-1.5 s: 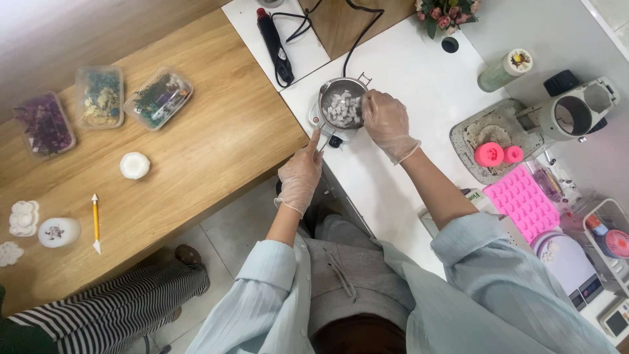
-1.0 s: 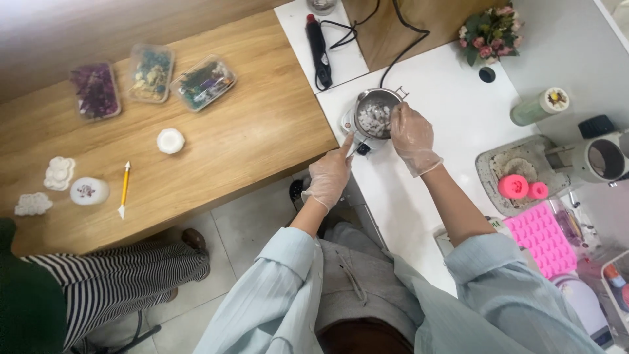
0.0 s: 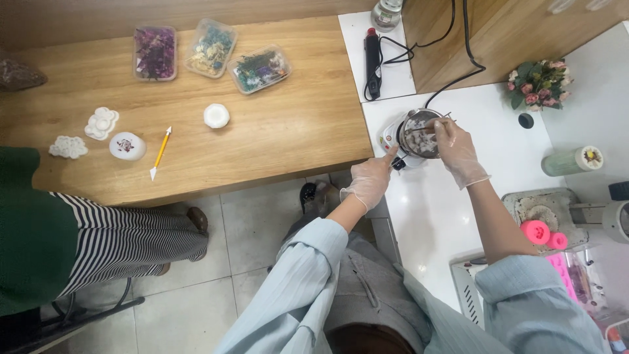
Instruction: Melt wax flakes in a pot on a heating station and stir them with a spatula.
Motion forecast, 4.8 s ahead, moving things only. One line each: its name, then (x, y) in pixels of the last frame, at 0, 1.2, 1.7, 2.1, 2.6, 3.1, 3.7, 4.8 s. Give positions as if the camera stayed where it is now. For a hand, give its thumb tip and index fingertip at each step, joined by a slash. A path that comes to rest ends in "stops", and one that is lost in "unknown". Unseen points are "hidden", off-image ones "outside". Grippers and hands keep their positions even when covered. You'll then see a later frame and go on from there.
gold metal stirring spatula: (427, 128) (446, 138) (443, 138) (442, 142) (448, 127) (455, 129) (443, 138) (443, 142)
right hand: (437, 123)/(430, 130) (454, 136)/(451, 141) (454, 130)/(451, 136) (452, 128)/(451, 134) (454, 129)/(451, 128) (459, 134)/(452, 133) (450, 135)/(439, 141) (447, 144)/(442, 147)

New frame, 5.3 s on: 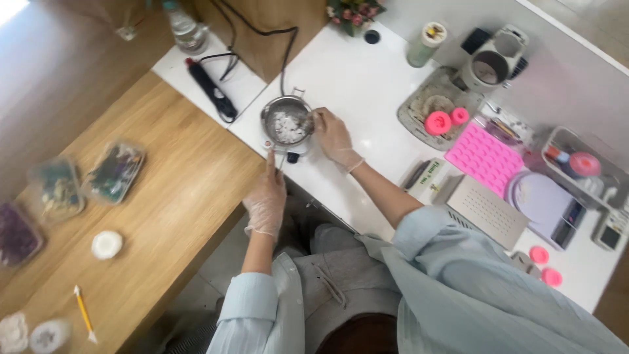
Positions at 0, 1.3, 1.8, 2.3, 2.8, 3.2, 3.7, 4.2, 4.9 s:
black heat gun with red nozzle: (211, 89) (211, 89) (211, 89) (211, 89) (211, 89) (211, 89) (202, 74) (187, 97) (144, 152)
left hand: (283, 174)/(269, 147) (264, 213)/(244, 200) (256, 219)/(221, 202) (242, 224)/(218, 201) (255, 200)/(224, 190) (235, 114)/(227, 119) (229, 95)/(209, 100) (186, 102)/(200, 111) (150, 191)/(193, 181)
right hand: (315, 115)/(313, 116) (326, 176)/(320, 183) (337, 189)/(347, 167) (339, 192)/(347, 168) (338, 193)/(344, 170) (337, 195)/(342, 173) (339, 195)/(344, 174) (340, 196)/(344, 173) (332, 163)/(346, 135)

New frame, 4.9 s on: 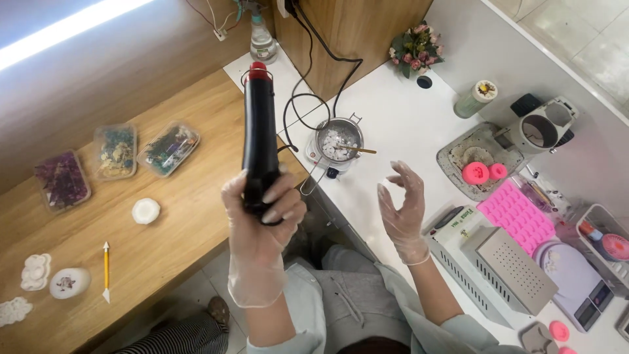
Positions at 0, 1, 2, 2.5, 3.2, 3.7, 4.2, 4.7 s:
black heat gun with red nozzle: (260, 143) (429, 193) (442, 163) (386, 106) (367, 94) (381, 104) stops
left hand: (243, 176)/(277, 175) (394, 223)/(398, 200) (333, 188)/(374, 161) (339, 49)/(369, 72) (301, 39)/(327, 40) (284, 37)/(304, 38) (298, 51)/(319, 46) (297, 51)/(317, 49)
right hand: (382, 185)/(402, 162) (399, 184)/(430, 168) (420, 155)/(450, 143) (392, 91)/(387, 89) (372, 78)/(373, 80) (398, 85)/(391, 93) (398, 90)/(389, 100) (398, 89)/(389, 100)

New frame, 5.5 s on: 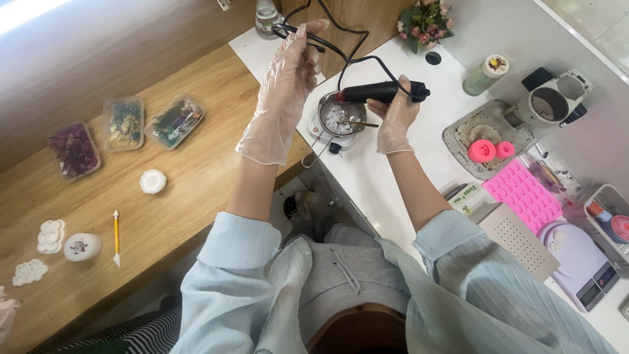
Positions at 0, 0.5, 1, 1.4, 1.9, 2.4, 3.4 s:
black heat gun with red nozzle: (382, 92) (383, 92) (382, 93) (381, 93) (379, 94) (381, 92) (271, 102)
left hand: (301, 28)/(323, 28) (303, 28)/(324, 27) (303, 28)/(324, 28) (302, 29)/(323, 29) (297, 35)/(317, 34) (290, 41)/(310, 40) (211, 136)/(222, 135)
right hand: (403, 75)/(395, 87) (404, 75)/(398, 85) (404, 74)/(397, 85) (403, 74)/(395, 87) (403, 75)/(387, 86) (411, 70)/(390, 84) (263, 126)/(257, 104)

